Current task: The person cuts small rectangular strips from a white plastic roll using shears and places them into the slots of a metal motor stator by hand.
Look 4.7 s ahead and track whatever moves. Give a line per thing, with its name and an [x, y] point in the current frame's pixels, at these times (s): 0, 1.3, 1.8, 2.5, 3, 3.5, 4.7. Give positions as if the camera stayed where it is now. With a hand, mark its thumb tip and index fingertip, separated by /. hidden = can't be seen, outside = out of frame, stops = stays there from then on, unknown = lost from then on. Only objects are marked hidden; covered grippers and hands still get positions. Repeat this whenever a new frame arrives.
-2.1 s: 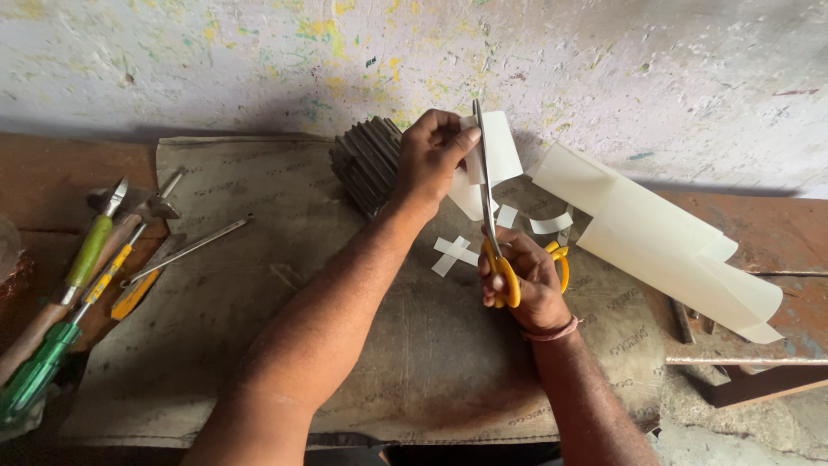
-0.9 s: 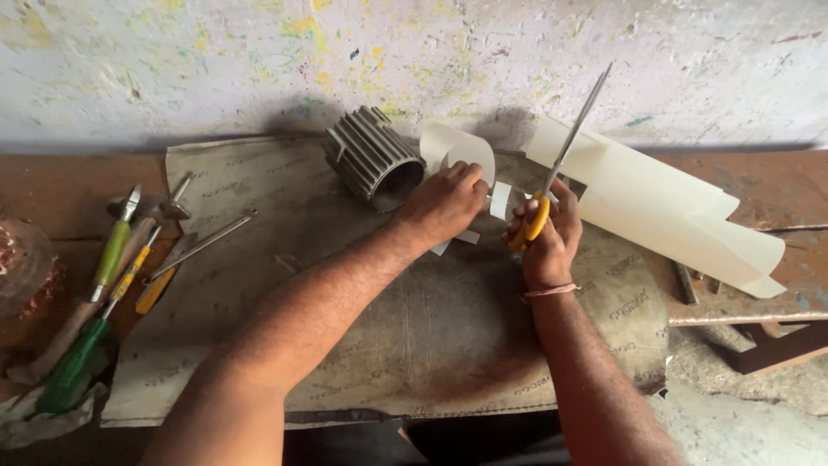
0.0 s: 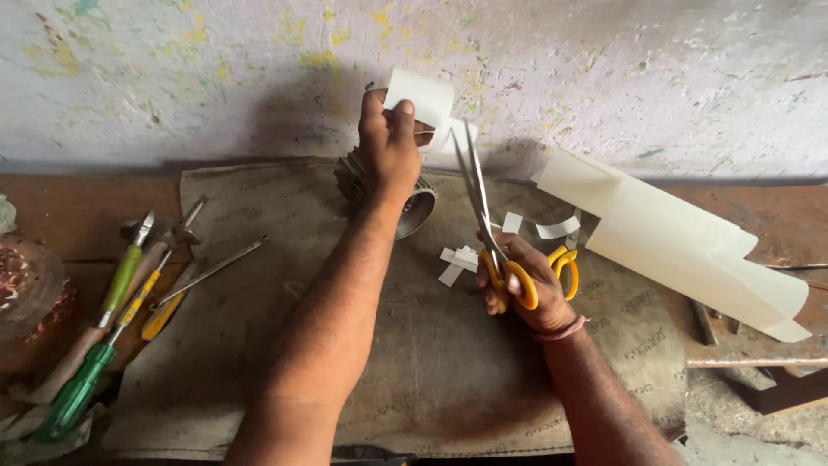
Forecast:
narrow curled white plastic roll: [422, 106] [491, 146] [490, 149] [494, 149] stops
left hand: [406, 102]/[403, 93] [475, 156]/[471, 155] stops

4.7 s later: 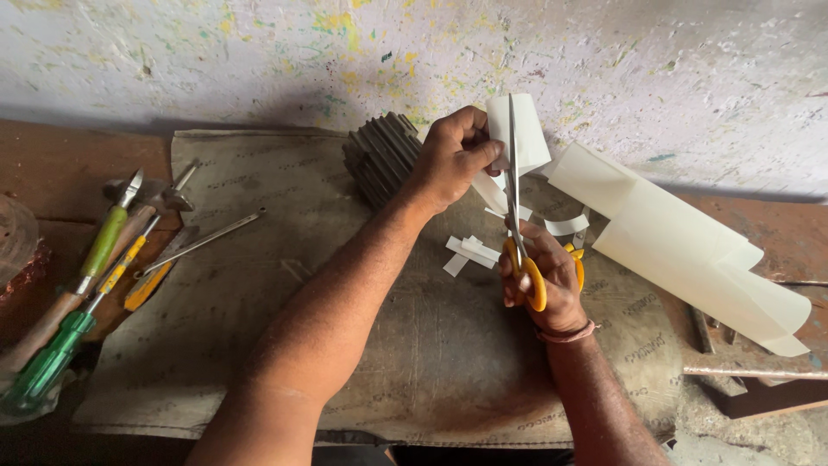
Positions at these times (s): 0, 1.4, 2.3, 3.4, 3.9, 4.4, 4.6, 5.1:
large yellow-handled shears: [516, 238] [508, 237] [563, 218] [514, 234] [514, 238] stops
narrow curled white plastic roll: [520, 138] [518, 145] [478, 124] [481, 54] [509, 108] [511, 133] stops
left hand: [497, 145]/[496, 138] [489, 136]/[482, 142] [482, 116]/[473, 127] [478, 56]/[475, 54] [495, 120]/[497, 96] [496, 140]/[501, 84] stops
right hand: [524, 279]/[510, 223] [509, 281]/[503, 233] [561, 247]/[554, 205] [524, 275]/[504, 222] [517, 274]/[505, 220] [513, 275]/[503, 223] stops

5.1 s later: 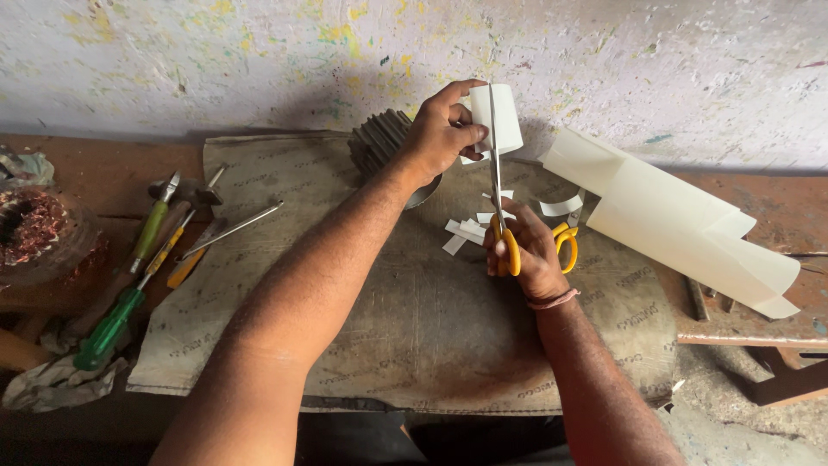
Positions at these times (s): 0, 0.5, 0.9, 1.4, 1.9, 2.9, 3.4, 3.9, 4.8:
large yellow-handled shears: [499, 217] [500, 218] [502, 219] [502, 218] [500, 216] [505, 213] [505, 216] [505, 216] [523, 218]
narrow curled white plastic roll: [498, 122] [487, 118] [502, 122] [507, 122] [500, 123] [514, 131] [513, 131] [496, 170] [509, 158]
small white plastic strip: hidden hidden hidden hidden hidden hidden hidden [480, 124] [412, 196]
left hand: [482, 131]/[481, 82] [485, 130]/[485, 81] [484, 133]/[487, 82] [482, 133]/[483, 83] [482, 131]/[481, 82] [495, 140]/[497, 92] [493, 142]/[494, 96] [487, 142]/[480, 96] [416, 209]/[412, 197]
right hand: [499, 247]/[496, 203] [499, 244]/[497, 205] [505, 246]/[498, 205] [506, 244]/[500, 205] [499, 244]/[497, 205] [501, 238]/[503, 200] [498, 238]/[500, 203] [498, 237]/[502, 204] [534, 239]/[545, 229]

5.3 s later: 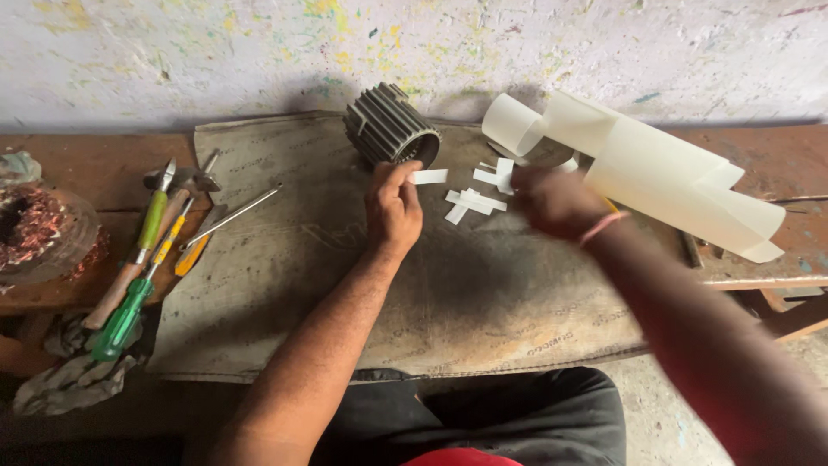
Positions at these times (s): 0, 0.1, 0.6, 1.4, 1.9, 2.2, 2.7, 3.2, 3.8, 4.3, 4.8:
large yellow-handled shears: [561, 187] [567, 188] [567, 188] [567, 188] [567, 188] [567, 188] [567, 188] [567, 188] [559, 194] [561, 212] [551, 213]
small white plastic strip: [428, 177] [419, 177] [428, 176] [471, 261] stops
small white plastic strip: [468, 202] [468, 202] [471, 180] stops
small white plastic strip: [485, 201] [486, 198] [490, 181] [497, 191] stops
left hand: [409, 177]/[415, 165] [407, 175]/[407, 160] [410, 176]/[410, 168] [462, 235]/[463, 198] [459, 238]/[464, 183] [458, 234]/[464, 196] [456, 239]/[465, 219] [454, 240]/[462, 231] [454, 238]/[461, 233] [455, 236]/[460, 233] [449, 240]/[457, 233]
right hand: [521, 206]/[515, 194] [472, 237]/[462, 232] [479, 223]/[468, 212] [473, 248]/[476, 232] [469, 246]/[468, 235] [469, 245]/[470, 235] [469, 247]/[471, 243] [493, 237]/[493, 222] [544, 184]/[558, 164] [567, 191]/[574, 200] [541, 183]/[576, 156]

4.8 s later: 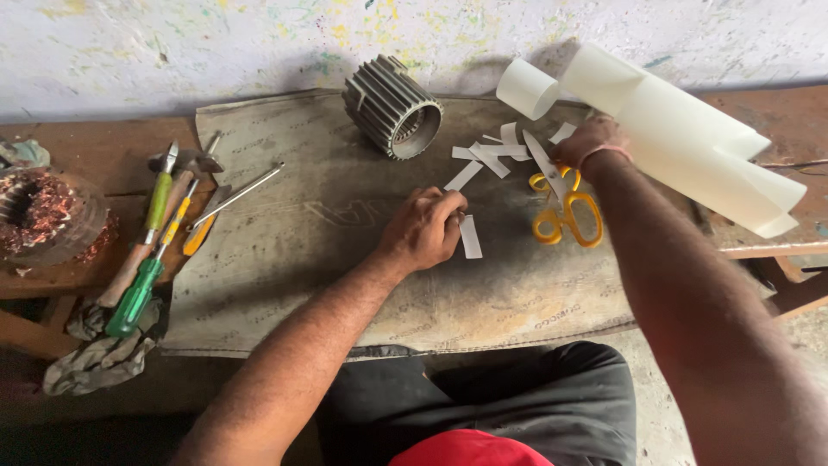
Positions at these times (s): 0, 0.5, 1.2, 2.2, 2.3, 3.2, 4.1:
large yellow-handled shears: [560, 189] [609, 149] [555, 230] [595, 252] stops
smaller yellow-handled scissors: [546, 177] [499, 191] [551, 195] stops
small white plastic strip: [470, 237] [470, 237] [470, 237] [495, 228] [492, 228] [479, 220] [482, 213]
left hand: [452, 219]/[460, 212] [463, 230]/[464, 216] [456, 227]/[460, 215] [472, 231]/[476, 190] [469, 234]/[474, 189] [485, 226]/[468, 197] [466, 234]/[438, 173]
right hand: [550, 158]/[586, 128] [616, 126]/[614, 129] [494, 211]/[517, 196] [515, 212]/[515, 207] [498, 223]/[509, 220] [486, 224]/[501, 226] [509, 212]/[489, 198]

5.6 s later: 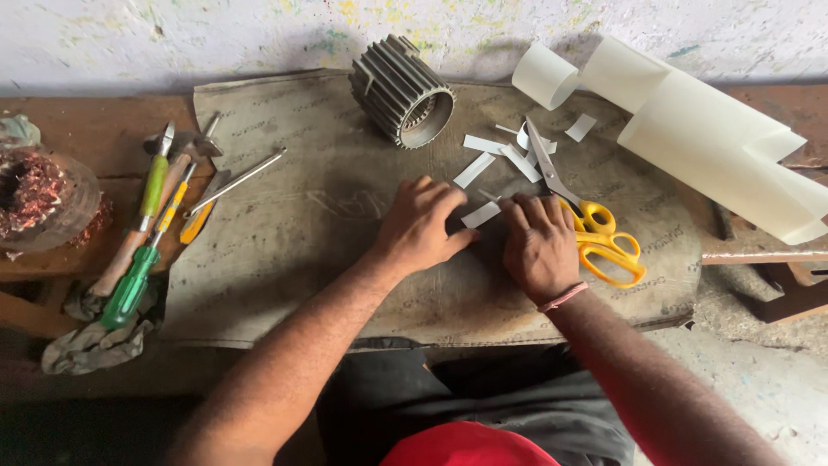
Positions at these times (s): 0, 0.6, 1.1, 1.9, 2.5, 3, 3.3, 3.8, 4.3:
large yellow-handled shears: [585, 241] [585, 241] [585, 241] [631, 213] [612, 200] stops
small white plastic strip: [481, 215] [475, 209] [479, 213] [493, 214] [465, 176] [439, 143] [416, 120] hidden hidden
left hand: [469, 228]/[462, 202] [441, 208]/[475, 176] [445, 212]/[470, 198] [468, 212]/[482, 196] [432, 149]/[381, 94] [402, 138]/[353, 84] stops
right hand: [515, 227]/[502, 200] [501, 240]/[479, 212] [507, 239]/[475, 216] [550, 197]/[549, 172] [505, 179]/[505, 177] [458, 166]/[455, 160] [419, 151]/[418, 136] [422, 138]/[417, 126] [419, 143]/[412, 131]

